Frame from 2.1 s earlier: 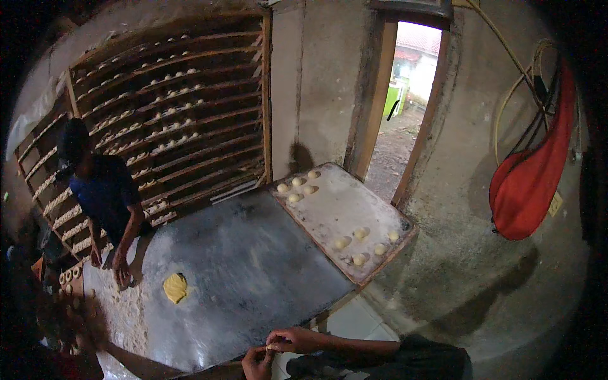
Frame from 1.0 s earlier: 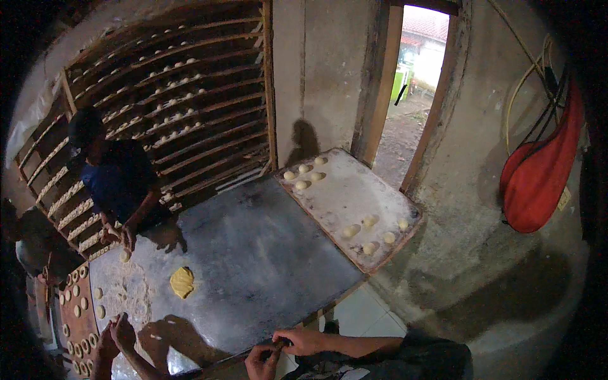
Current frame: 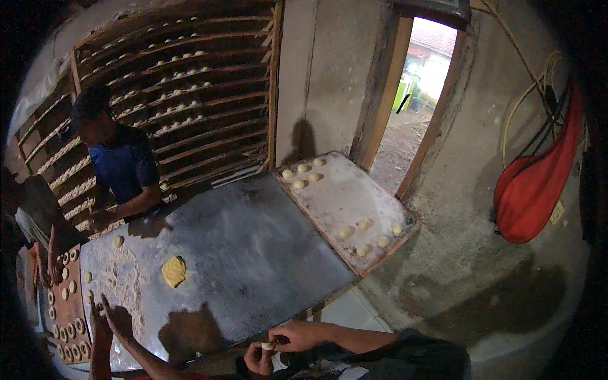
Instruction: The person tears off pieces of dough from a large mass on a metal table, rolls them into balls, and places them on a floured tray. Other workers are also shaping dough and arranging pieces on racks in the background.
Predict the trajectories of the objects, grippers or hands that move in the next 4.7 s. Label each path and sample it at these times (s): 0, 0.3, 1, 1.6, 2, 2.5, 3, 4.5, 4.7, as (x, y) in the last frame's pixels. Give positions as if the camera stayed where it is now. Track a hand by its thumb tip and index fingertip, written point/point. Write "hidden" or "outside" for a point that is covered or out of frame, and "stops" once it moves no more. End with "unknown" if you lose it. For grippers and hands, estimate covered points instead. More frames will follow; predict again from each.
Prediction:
small dough piece: (269, 346) (291, 360) (276, 356) (283, 346) (275, 334) (267, 334) (269, 342) (278, 323) (278, 323)
left hand: (262, 347)/(260, 345) (282, 365)/(278, 355) (274, 356)/(271, 353) (283, 346)/(270, 343) (275, 340)/(269, 339) (267, 342)/(263, 339) (264, 346)/(260, 340) (279, 345)/(276, 329) (276, 345)/(277, 327)
right hand: (275, 350)/(276, 344) (290, 357)/(284, 351) (280, 352)/(271, 347) (283, 349)/(277, 343) (279, 333)/(276, 330) (271, 338)/(264, 331) (273, 346)/(274, 342) (280, 327)/(274, 324) (278, 327)/(272, 325)

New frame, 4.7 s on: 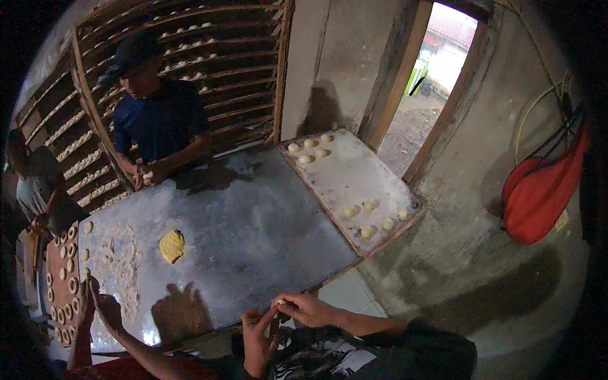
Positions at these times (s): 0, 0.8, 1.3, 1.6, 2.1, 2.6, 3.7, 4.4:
small dough piece: (277, 303) (278, 320) (311, 305) (341, 304) (380, 301) (347, 297) (276, 233) hidden
left hand: (275, 326)/(276, 308) (264, 329)/(257, 315) (318, 324)/(311, 306) (371, 317)/(367, 301) (386, 310)/(382, 300) (357, 302)/(353, 296) (229, 326)/(227, 321) (254, 348)/(248, 342)
right hand: (278, 307)/(272, 306) (282, 324)/(268, 323) (317, 309)/(308, 302) (365, 302)/(357, 309) (382, 298)/(376, 301) (361, 303)/(348, 293) (268, 253)/(261, 245) (267, 244)/(263, 238)

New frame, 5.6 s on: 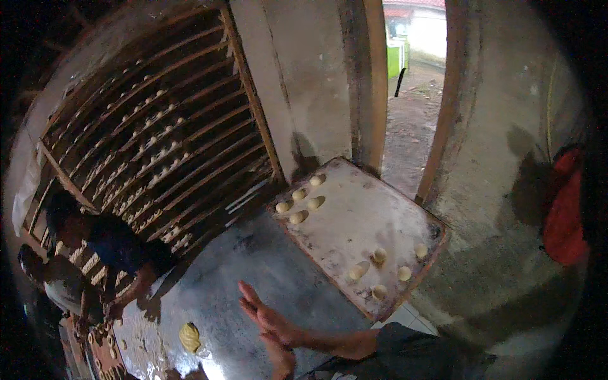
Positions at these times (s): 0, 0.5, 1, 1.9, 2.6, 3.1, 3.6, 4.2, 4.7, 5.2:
small dough piece: hidden hidden hidden (301, 255) (257, 323) (268, 379) (272, 370) (279, 368) (287, 363) (271, 359)
left hand: (261, 332)/(244, 307) (222, 342)/(198, 325) (245, 356)/(223, 341) outside/(265, 374) outside outside (278, 372)/(277, 374) (285, 368)/(280, 362) (292, 367)/(285, 360) (276, 373)/(277, 369)
right hand: (259, 316)/(240, 287) (276, 375)/(245, 339) (262, 363)/(243, 346) (292, 246)/(285, 252) (286, 354)/(275, 343) (270, 376)/(264, 374) (275, 366)/(262, 366) (281, 365)/(257, 355) (284, 365)/(256, 355) (270, 358)/(263, 357)

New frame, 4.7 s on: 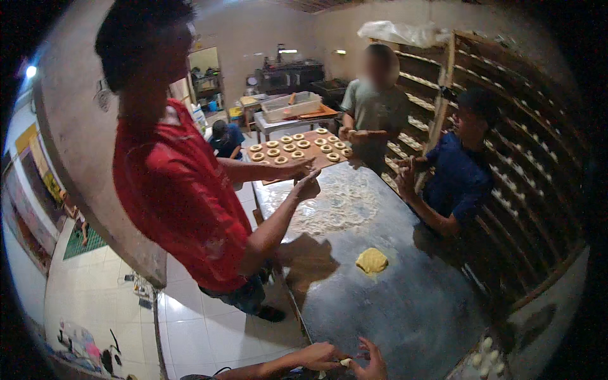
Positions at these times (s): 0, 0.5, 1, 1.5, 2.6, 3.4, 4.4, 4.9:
small dough piece: (346, 362) (357, 350) (338, 349) (343, 351) (339, 373) hidden outside (310, 376)
left hand: (343, 367)/(348, 359) (345, 358)/(345, 355) (334, 354)/(330, 347) (333, 348)/(336, 354) outside outside outside (240, 362)/(262, 355)
right hand: (346, 360)/(362, 337) (360, 353)/(360, 343) (335, 351)/(341, 348) (332, 349)/(339, 344) outside/(333, 377) outside outside outside/(309, 379)

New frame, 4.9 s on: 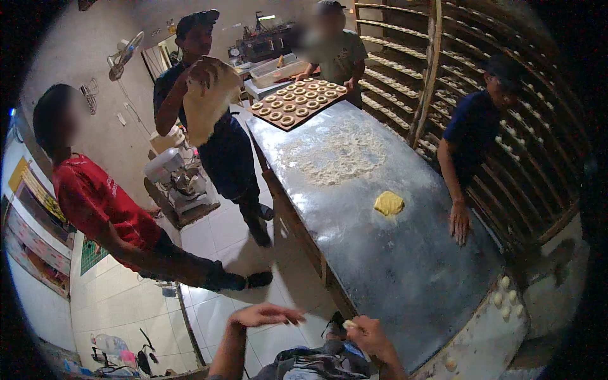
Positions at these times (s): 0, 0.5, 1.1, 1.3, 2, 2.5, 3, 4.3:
small dough piece: (350, 325) (365, 309) hidden hidden hidden hidden hidden hidden
large dough mass: (209, 98) (209, 98) (209, 98) (453, 271) (440, 269) (447, 273) (438, 283) (446, 271)
left hand: (283, 321)/(302, 311) (307, 275)/(314, 270) (410, 295)/(416, 275) (435, 293)/(432, 260) (387, 345)/(404, 332) (412, 323)/(413, 318) (391, 306)/(407, 308) (422, 286)/(431, 278)
right hand: (350, 329)/(349, 328) (367, 305)/(360, 308) (359, 348)/(348, 349) (381, 353)/(367, 362) (414, 296)/(405, 290) (383, 363)/(375, 360) (402, 318)/(419, 314) (408, 327)/(426, 324)

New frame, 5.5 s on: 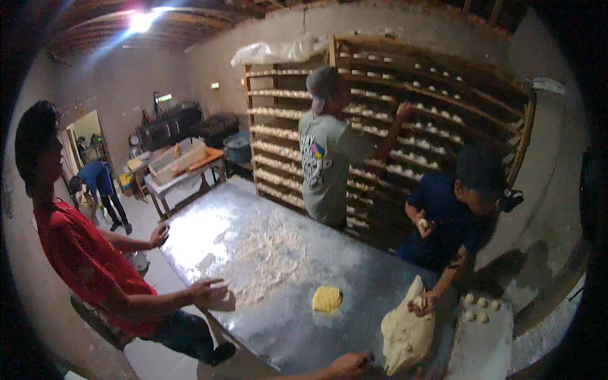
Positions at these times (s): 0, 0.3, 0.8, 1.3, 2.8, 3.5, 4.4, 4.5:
small dough lump: hidden hidden hidden hidden outside hidden (395, 368) (399, 371)
left hand: (369, 370)/(374, 360) (367, 362)/(373, 354) (154, 201)/(164, 177) (335, 355)/(339, 357) outside (409, 379)/(420, 368) outside/(409, 375) outside/(410, 375)
right hand: (408, 364)/(421, 354) (408, 359)/(420, 350) (408, 358)/(418, 350) (415, 372)/(430, 363) outside (405, 379)/(410, 377) outside/(404, 378) outside/(397, 378)

